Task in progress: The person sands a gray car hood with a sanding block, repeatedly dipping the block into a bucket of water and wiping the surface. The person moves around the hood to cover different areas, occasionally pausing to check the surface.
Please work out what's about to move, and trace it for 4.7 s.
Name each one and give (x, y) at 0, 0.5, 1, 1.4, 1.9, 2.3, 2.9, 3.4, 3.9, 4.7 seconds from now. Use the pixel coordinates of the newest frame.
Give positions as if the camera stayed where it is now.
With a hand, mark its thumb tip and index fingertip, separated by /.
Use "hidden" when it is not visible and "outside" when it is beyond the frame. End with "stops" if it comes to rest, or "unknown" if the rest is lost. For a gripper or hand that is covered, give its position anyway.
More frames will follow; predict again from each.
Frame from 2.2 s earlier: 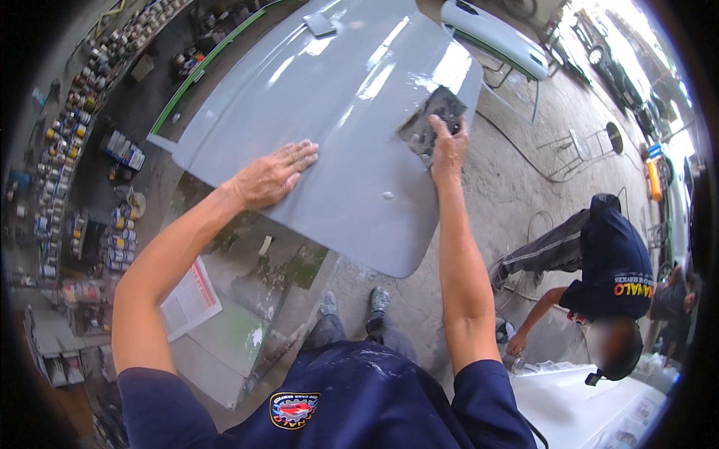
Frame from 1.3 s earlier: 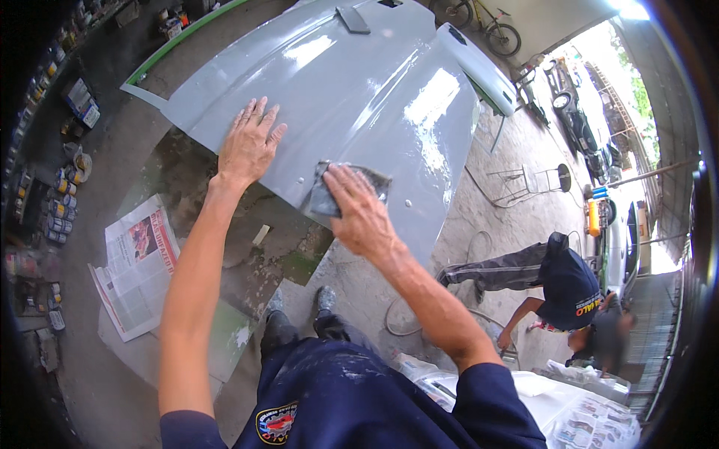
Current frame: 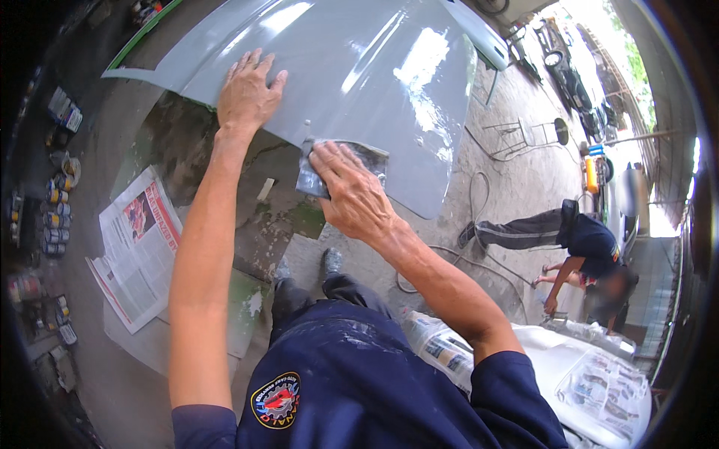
dark sandpaper sheet with sanding block: (342, 168) (439, 128) (418, 163) (447, 85) (446, 108) (431, 130) (455, 67) (403, 102) (373, 120) (436, 52)
left hand: (281, 73)/(267, 54) (275, 77)/(262, 56) (269, 79)/(258, 59) (265, 78)/(253, 59) (261, 81)/(251, 60) (262, 79)/(251, 58) (264, 80)/(254, 60) (274, 80)/(261, 60) (279, 78)/(265, 58) (259, 89)/(249, 65)
right hand: (326, 196)/(316, 155) (424, 141)/(429, 113) (400, 186)/(400, 147) (422, 95)/(428, 75) (433, 119)/(435, 95) (414, 144)/(419, 115) (436, 65)/(442, 53) (388, 120)/(385, 91) (346, 132)/(357, 97) (425, 55)/(422, 39)

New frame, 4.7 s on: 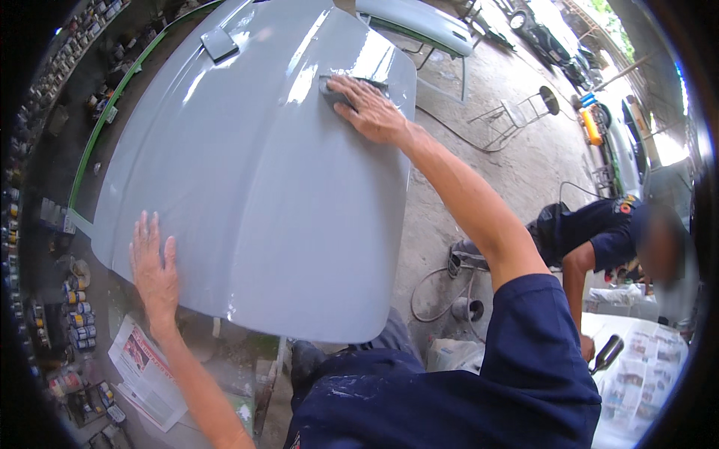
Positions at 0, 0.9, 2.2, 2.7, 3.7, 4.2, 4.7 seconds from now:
dark sandpaper sheet with sanding block: (352, 94) (373, 43) (372, 28) outside outside outside outside
left hand: (169, 241)/(152, 217) (341, 153)/(299, 133) (319, 83)/(284, 98) (248, 250)/(236, 297) (347, 232)/(377, 279) (380, 113)/(400, 150) (336, 61)/(337, 85)
right hand: (337, 107)/(332, 82) (360, 50)/(360, 34) (375, 18)/(365, 29) outside outside outside outside

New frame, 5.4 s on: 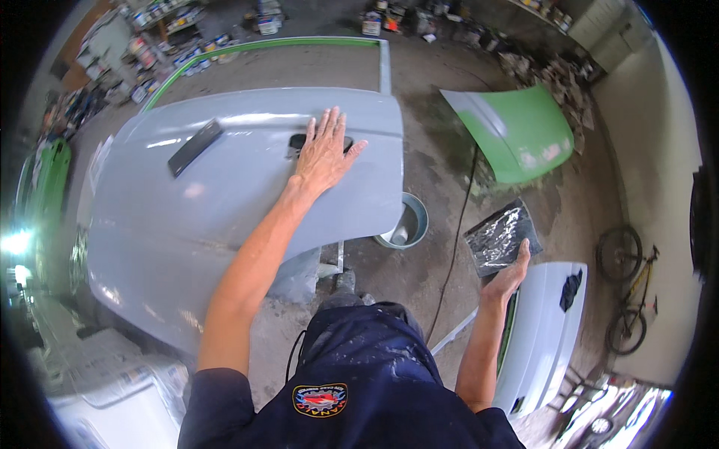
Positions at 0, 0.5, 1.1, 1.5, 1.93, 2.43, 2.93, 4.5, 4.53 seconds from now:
dark sandpaper sheet with sanding block: (501, 238) (501, 233) (511, 167) (481, 156) (429, 204) (399, 246) (416, 225) (273, 102) (278, 101)
left hand: (362, 145)/(336, 116) (406, 119)/(386, 96) (397, 162)/(372, 134) (332, 240)/(298, 220) (282, 198)/(258, 181) (321, 221)/(300, 213) (298, 207)/(269, 196) (289, 144)/(265, 149) (293, 141)/(269, 148)
right hand: (527, 240)/(513, 225) (525, 233)/(513, 223) (526, 157)/(510, 155) (490, 142)/(473, 144) (431, 203)/(423, 193) (396, 236)/(398, 236) (417, 220)/(412, 219) (275, 115)/(254, 114) (282, 113)/(260, 112)

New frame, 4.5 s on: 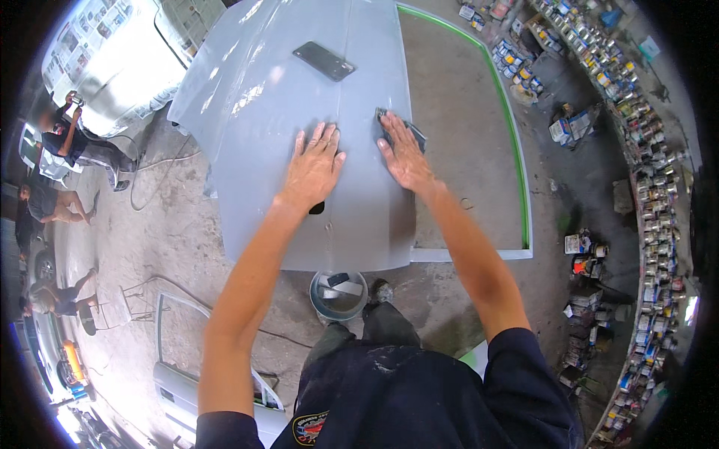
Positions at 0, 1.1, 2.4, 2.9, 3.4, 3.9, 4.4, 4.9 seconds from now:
dark sandpaper sheet with sanding block: (400, 131) (400, 232) (374, 162) (370, 174) (256, 177) (275, 171) (277, 146) (280, 206)
left hand: (337, 155)/(331, 132) (248, 231)/(244, 205) (284, 188)/(281, 159) (296, 172)/(286, 142) (260, 178)/(253, 160) (290, 176)/(275, 165) (289, 152)/(277, 138) (294, 202)/(283, 201)
right hand: (380, 139)/(385, 116) (379, 250)/(377, 220) (346, 171)/(354, 142) (346, 182)/(350, 153) (303, 197)/(290, 174) (340, 180)/(355, 157) stops

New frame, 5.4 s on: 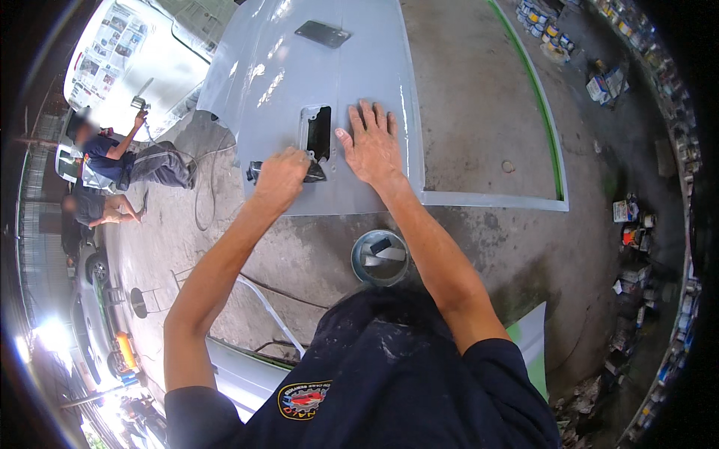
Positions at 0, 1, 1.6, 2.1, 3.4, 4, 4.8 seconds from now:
dark sandpaper sheet with sanding block: (286, 172) (317, 152) (320, 104) (290, 111) (494, 242) (502, 289) (604, 279)
left hand: (294, 178)/(307, 163) (325, 146)/(320, 144) (329, 110)/(321, 98) (303, 112)/(291, 105) (318, 146)/(289, 125) (286, 122)/(265, 108) (305, 168)/(269, 165)
right hand: (341, 131)/(356, 107) (341, 130)/(355, 107) (344, 130)/(357, 108) (345, 129)/(357, 107) (508, 252)/(504, 238) (517, 300)/(514, 286) (617, 289)/(607, 278)

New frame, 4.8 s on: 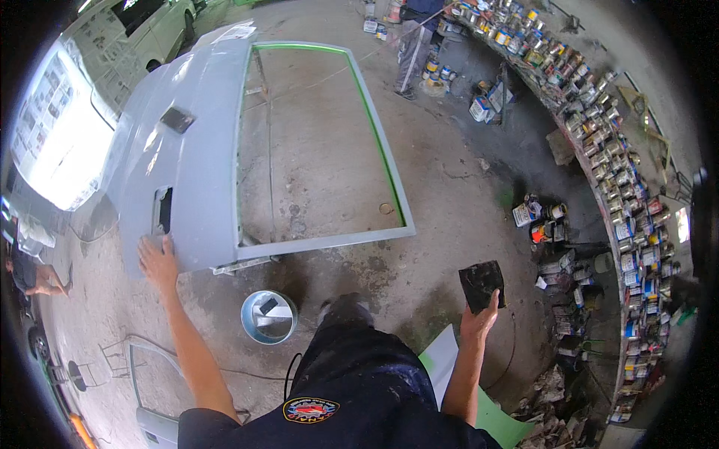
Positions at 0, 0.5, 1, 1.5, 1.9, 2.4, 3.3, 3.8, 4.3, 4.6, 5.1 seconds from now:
dark sandpaper sheet with sanding block: (482, 286) (499, 198) (445, 164) (435, 136) (414, 89) (251, 64) (213, 68) (218, 48) (216, 47) (200, 83) (214, 52)
left hand: (166, 239)/(143, 238) (188, 170)/(162, 170) (190, 111)/(166, 112) (215, 156)/(188, 161) (218, 146)/(198, 154) (216, 107)/(193, 115) (211, 120)/(188, 128) (213, 117)/(190, 126) unknown
right hand: (500, 291)/(488, 284) (513, 198)/(506, 199) (452, 154)/(454, 165) (437, 126)/(436, 135) (416, 80)/(409, 89) (256, 71)/(247, 58) (214, 79)/(205, 70) (210, 58)/(207, 57) (211, 53)/(208, 55) (198, 88)/(199, 89) (206, 59)/(207, 61)

